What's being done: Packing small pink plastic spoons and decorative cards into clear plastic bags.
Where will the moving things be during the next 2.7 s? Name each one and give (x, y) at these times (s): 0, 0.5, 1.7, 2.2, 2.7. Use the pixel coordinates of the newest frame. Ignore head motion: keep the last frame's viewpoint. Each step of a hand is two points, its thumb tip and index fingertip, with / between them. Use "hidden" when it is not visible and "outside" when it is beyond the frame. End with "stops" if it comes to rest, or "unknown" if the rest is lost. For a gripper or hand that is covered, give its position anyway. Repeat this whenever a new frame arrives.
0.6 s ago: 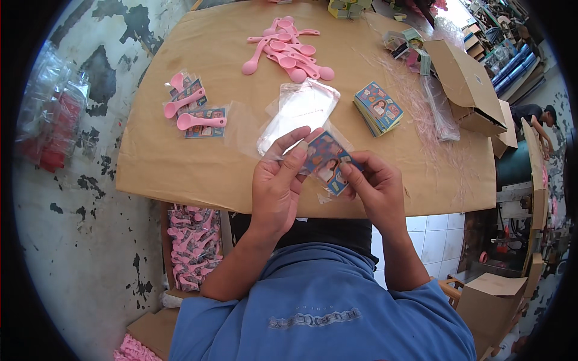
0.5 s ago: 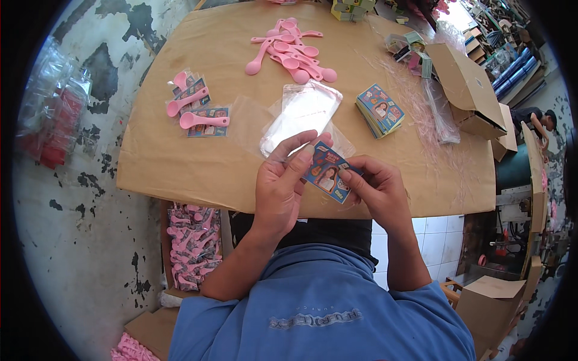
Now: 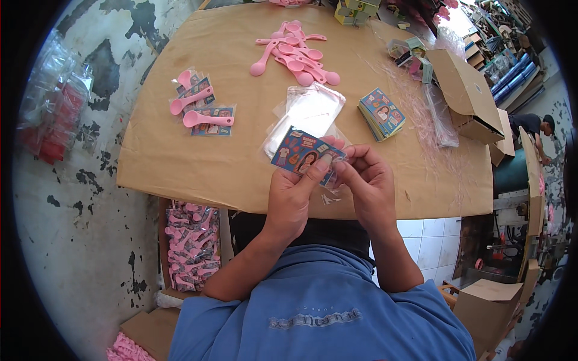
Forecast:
blue illustrated card: (307, 156) (302, 154) (295, 171) (244, 159) (229, 167)
clear plastic bag: (314, 161) (310, 158) (303, 175) (246, 161) (231, 172)
left hand: (322, 160)/(327, 140) (316, 155)/(319, 132) (281, 152)/(272, 115) (222, 131)/(230, 114) (204, 145)/(215, 127)
right hand: (341, 164)/(342, 155) (347, 163)/(337, 157) (317, 182)/(328, 182) (336, 150)/(335, 144) (313, 54)/(304, 45)

